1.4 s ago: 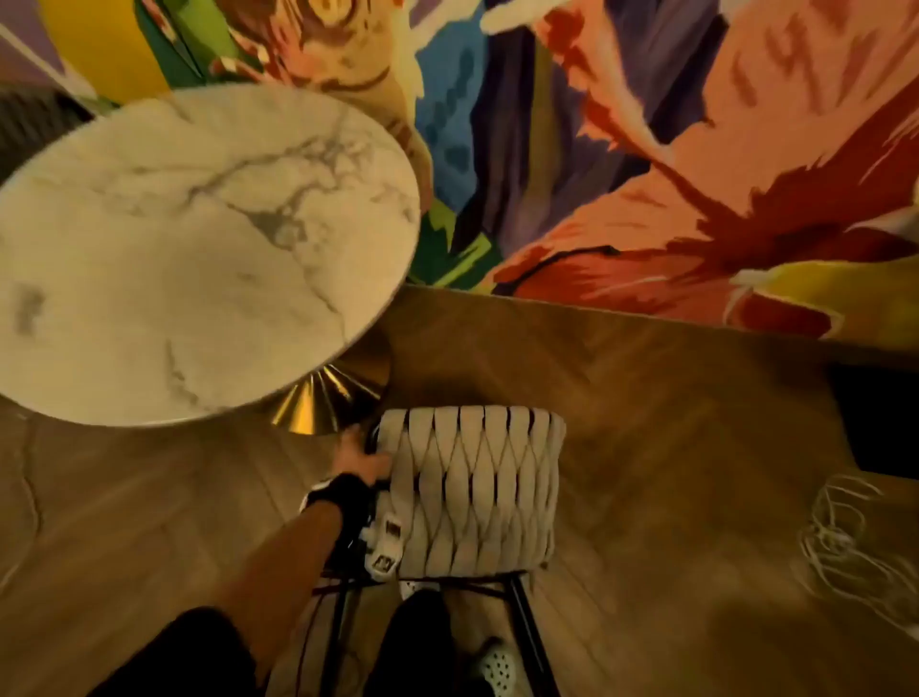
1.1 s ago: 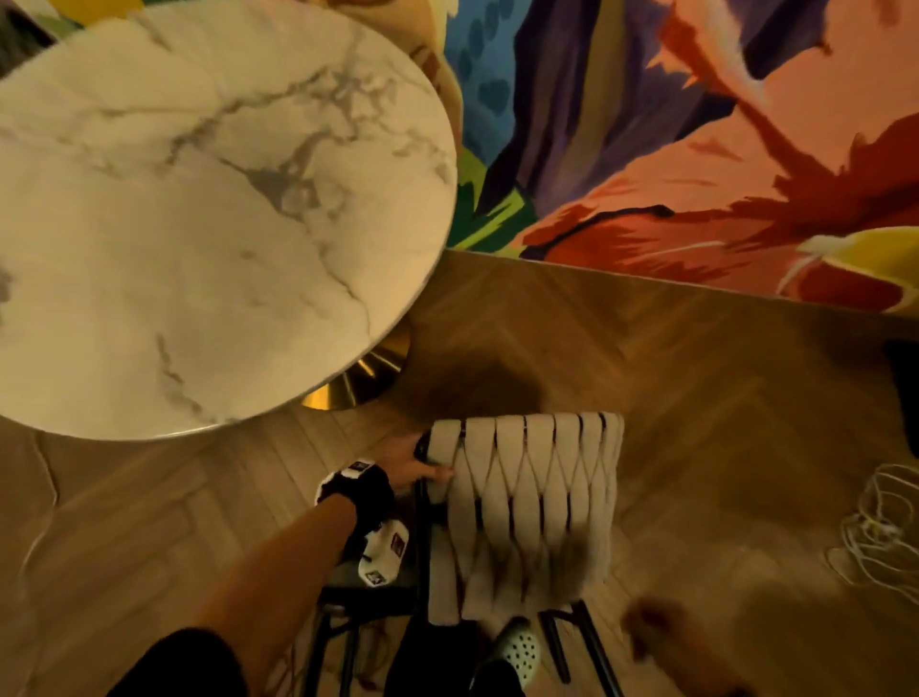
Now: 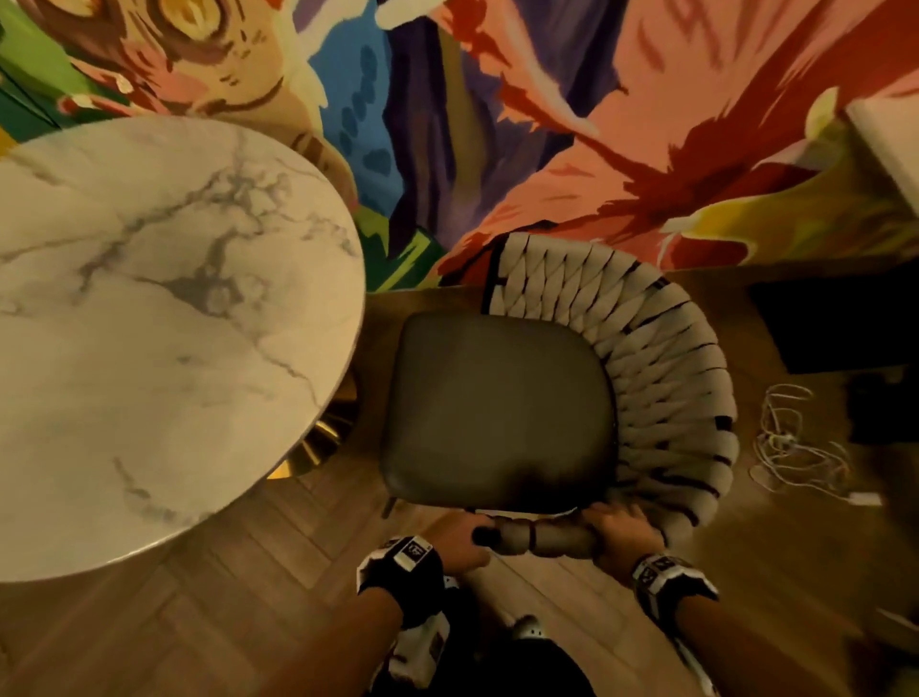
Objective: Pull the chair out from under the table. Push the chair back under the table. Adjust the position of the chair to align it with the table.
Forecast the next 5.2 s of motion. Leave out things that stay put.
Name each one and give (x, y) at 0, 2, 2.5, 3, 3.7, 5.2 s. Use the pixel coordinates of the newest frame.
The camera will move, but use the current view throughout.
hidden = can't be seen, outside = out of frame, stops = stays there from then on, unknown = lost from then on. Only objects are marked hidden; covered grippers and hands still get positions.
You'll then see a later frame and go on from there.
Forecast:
chair with woven grey backrest: (560, 402) hidden (491, 295) (486, 293) (465, 303) (471, 299)

